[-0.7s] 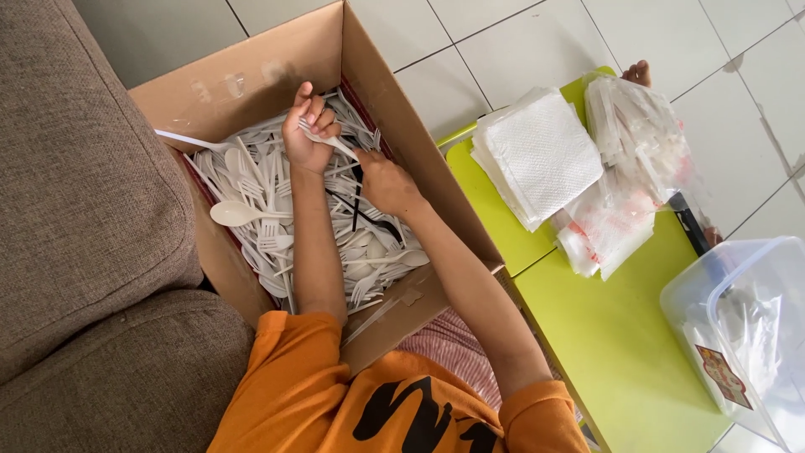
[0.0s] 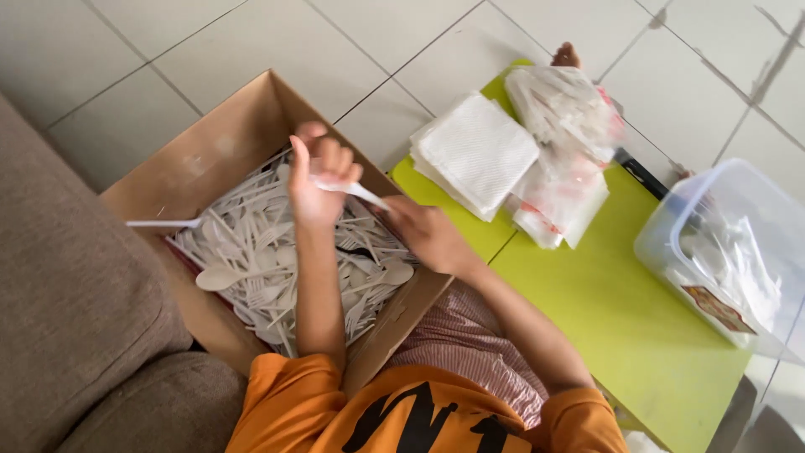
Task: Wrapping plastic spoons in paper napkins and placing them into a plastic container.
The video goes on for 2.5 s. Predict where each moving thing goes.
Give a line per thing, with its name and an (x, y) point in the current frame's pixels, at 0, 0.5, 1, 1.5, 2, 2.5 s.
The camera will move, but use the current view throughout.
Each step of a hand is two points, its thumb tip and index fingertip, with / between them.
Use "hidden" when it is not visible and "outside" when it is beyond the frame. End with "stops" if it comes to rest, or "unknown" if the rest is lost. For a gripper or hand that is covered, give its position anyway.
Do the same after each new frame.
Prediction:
white plastic fork and spoon: (355, 191) (573, 238) (564, 253) (565, 252) (649, 282) (706, 341)
white paper napkin: (478, 151) (478, 151) (478, 151) (482, 168) (563, 122) (702, 231)
left hand: (292, 141)/(317, 126) (523, 221)/(506, 161) (513, 203)/(510, 167) (508, 182)/(507, 160) (544, 120)/(586, 107) (684, 222)/(698, 236)
right hand: (398, 216)/(377, 200) (574, 287)/(560, 262) (570, 302)/(558, 279) (571, 302)/(558, 282) (621, 321)/(612, 299) (664, 364)/(664, 338)

